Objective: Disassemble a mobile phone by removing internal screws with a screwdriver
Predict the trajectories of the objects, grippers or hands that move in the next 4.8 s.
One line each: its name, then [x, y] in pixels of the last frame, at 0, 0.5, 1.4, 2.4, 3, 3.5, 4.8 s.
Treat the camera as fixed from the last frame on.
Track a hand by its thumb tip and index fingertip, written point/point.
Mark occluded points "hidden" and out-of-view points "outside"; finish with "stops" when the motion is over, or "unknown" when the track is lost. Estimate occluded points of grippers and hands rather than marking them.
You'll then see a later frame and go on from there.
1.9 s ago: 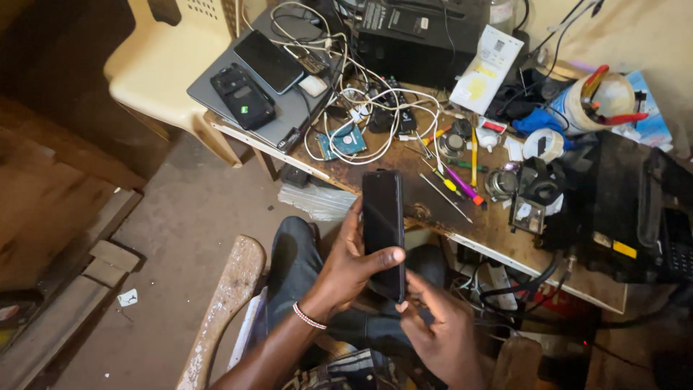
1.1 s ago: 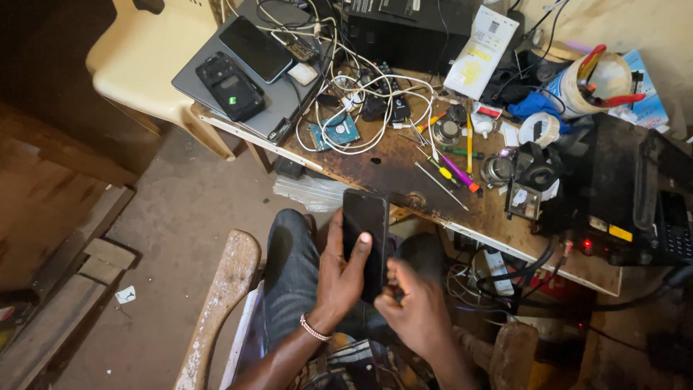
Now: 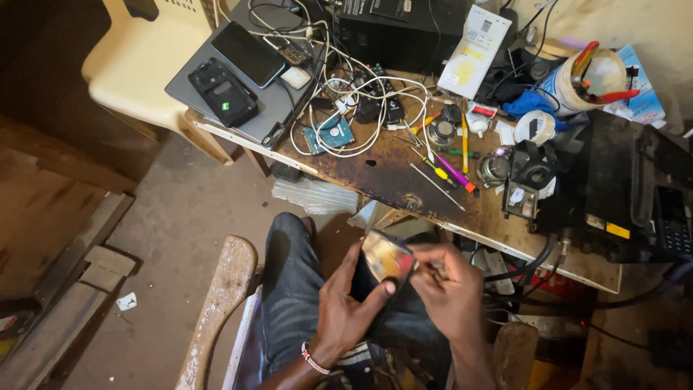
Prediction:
black smartphone: [381, 271] [379, 289] [372, 343] [345, 346] [340, 350] [343, 350] [378, 316]
left hand: [390, 284]/[358, 240] [391, 315]/[364, 253] [357, 349]/[355, 330] [338, 270]/[315, 288] [344, 288]/[322, 306] [344, 270]/[339, 293] [401, 343]/[350, 278]
right hand: [413, 270]/[414, 255] [419, 300]/[421, 291] [415, 326]/[392, 307] [387, 386]/[392, 374] [373, 370]/[367, 358] [360, 324]/[354, 306] [409, 310]/[407, 299]

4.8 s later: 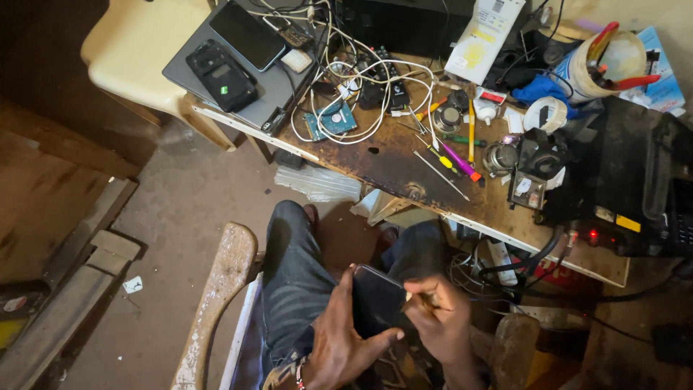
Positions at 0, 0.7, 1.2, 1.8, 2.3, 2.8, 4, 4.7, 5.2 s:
black smartphone: [378, 307] [372, 333] [388, 277] [383, 164] [390, 162] [358, 166] [368, 149] [349, 182] [322, 189]
dark phone back cover: hidden hidden hidden hidden [398, 169] [404, 190] [394, 152] [393, 154] [376, 128]
yellow and black screwdriver: [443, 159] [443, 159] [443, 159] [443, 159] [443, 159] [443, 159] [460, 149] [437, 169] [389, 167]
left hand: [401, 334]/[350, 268] [384, 365]/[354, 292] [385, 304]/[378, 236] [386, 162]/[370, 144] [391, 156]/[389, 136] [345, 148]/[375, 145] [386, 137]/[388, 139] [353, 170]/[364, 166] [322, 182]/[333, 174]
right hand: [410, 301]/[408, 290] [413, 336]/[410, 326] [406, 281]/[396, 256] [399, 200]/[396, 187] [413, 183]/[409, 173] [428, 193]/[426, 190] [456, 148]/[458, 135] [428, 165]/[433, 155] [385, 165]/[393, 151]

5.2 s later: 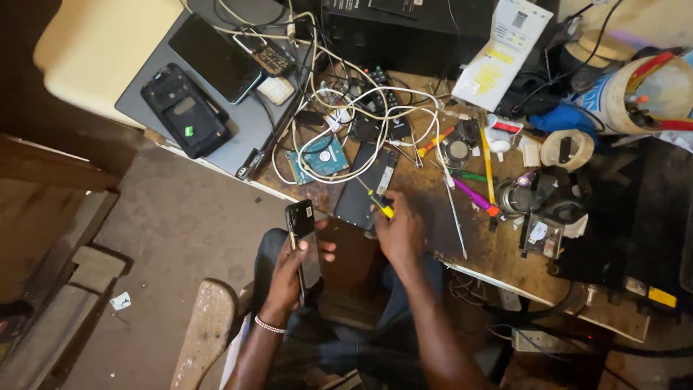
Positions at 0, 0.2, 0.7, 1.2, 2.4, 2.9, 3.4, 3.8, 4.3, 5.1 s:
black smartphone: [304, 249] [314, 260] [360, 244] [360, 251] [330, 221] [338, 193] [337, 190] [333, 190] [336, 213] [339, 210]
yellow and black screwdriver: [383, 207] [404, 210] [423, 315] [396, 329] [367, 275] [374, 241] [370, 234] [370, 232] [380, 210] [393, 259]
left hand: [303, 244]/[318, 225] [285, 243]/[344, 230] [327, 226]/[384, 220] [323, 236]/[391, 230] [299, 215]/[357, 211] [303, 186]/[360, 182] [305, 188]/[360, 187] [302, 188]/[360, 188] [305, 203]/[358, 199] [305, 200]/[366, 195]
right hand: [378, 211]/[388, 194] [404, 225]/[409, 203] [436, 330]/[449, 319] [403, 344]/[412, 328] [370, 286]/[376, 270] [375, 245]/[384, 235] [367, 237]/[375, 225] [370, 237]/[378, 225] [382, 216]/[384, 206] [391, 264]/[403, 249]

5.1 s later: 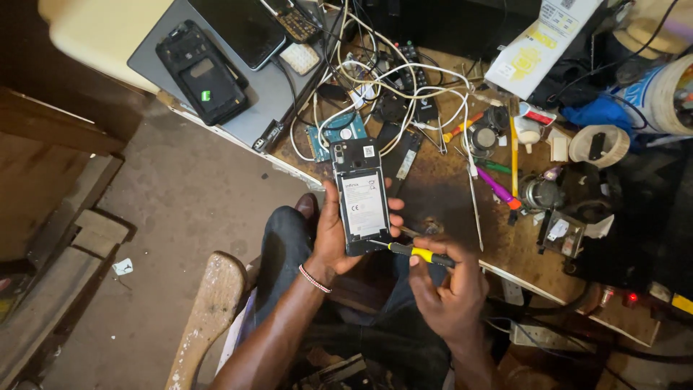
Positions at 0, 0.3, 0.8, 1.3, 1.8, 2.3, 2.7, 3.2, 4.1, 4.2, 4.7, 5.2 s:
yellow and black screwdriver: [417, 252] [409, 255] [398, 254] [399, 251] [393, 249] [393, 245] [406, 240] [407, 244] [404, 244] [402, 244] [424, 232] [411, 241]
left hand: [327, 183]/[390, 183] [330, 187]/[391, 185] [328, 183]/[386, 181] [327, 183]/[389, 181] [323, 182]/[386, 180] [323, 183]/[384, 179] [318, 180]/[378, 176] stops
right hand: [417, 258]/[430, 243] [413, 261]/[427, 248] [405, 269]/[411, 254] [412, 266]/[410, 258] [404, 261]/[403, 252] [403, 256]/[404, 239] [412, 247]/[416, 237] [409, 251]/[415, 239] [406, 251]/[414, 241] [406, 257]/[408, 241] [419, 243]/[432, 234] [408, 249]/[422, 238]

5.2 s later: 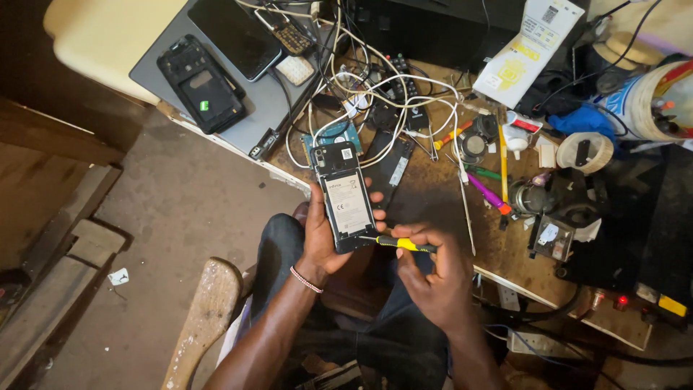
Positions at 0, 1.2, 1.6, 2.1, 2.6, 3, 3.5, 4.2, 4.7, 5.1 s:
black smartphone: [345, 197] [346, 198] [362, 207] [357, 203] [358, 204] [355, 205] [342, 205] stops
yellow and black screwdriver: [402, 243] [450, 218] [419, 204] [430, 242] [422, 247] [409, 249] [396, 236] [407, 236] stops
left hand: [312, 186]/[370, 182] [313, 186]/[371, 182] [330, 191]/[387, 192] [324, 189]/[383, 189] [325, 191]/[384, 191] [324, 193]/[378, 190] [306, 194]/[364, 186] [311, 194]/[369, 185] stops
right hand: [399, 250]/[412, 240] [448, 223]/[470, 220] [419, 205]/[431, 205] [427, 242]/[439, 233] [419, 250]/[434, 240] [415, 254]/[421, 248] [394, 238]/[401, 229] [397, 244]/[410, 227] [405, 248]/[410, 233] [409, 249]/[416, 233]

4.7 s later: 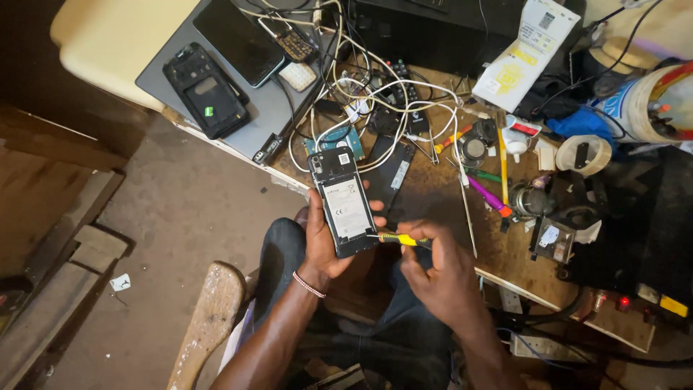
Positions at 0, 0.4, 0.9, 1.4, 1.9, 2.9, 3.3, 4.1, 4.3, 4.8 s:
yellow and black screwdriver: [403, 238] [407, 238] [408, 240] [401, 240] [411, 239] [430, 244] [420, 250] [415, 236] [396, 241] [398, 241]
right hand: [408, 248]/[413, 233] [412, 249]/[418, 233] [412, 250]/[417, 236] [405, 254]/[409, 238] [415, 248]/[421, 235] [430, 247]/[442, 233] [423, 257]/[429, 244] [410, 248]/[415, 233] [400, 254]/[407, 247] [399, 254]/[402, 247]

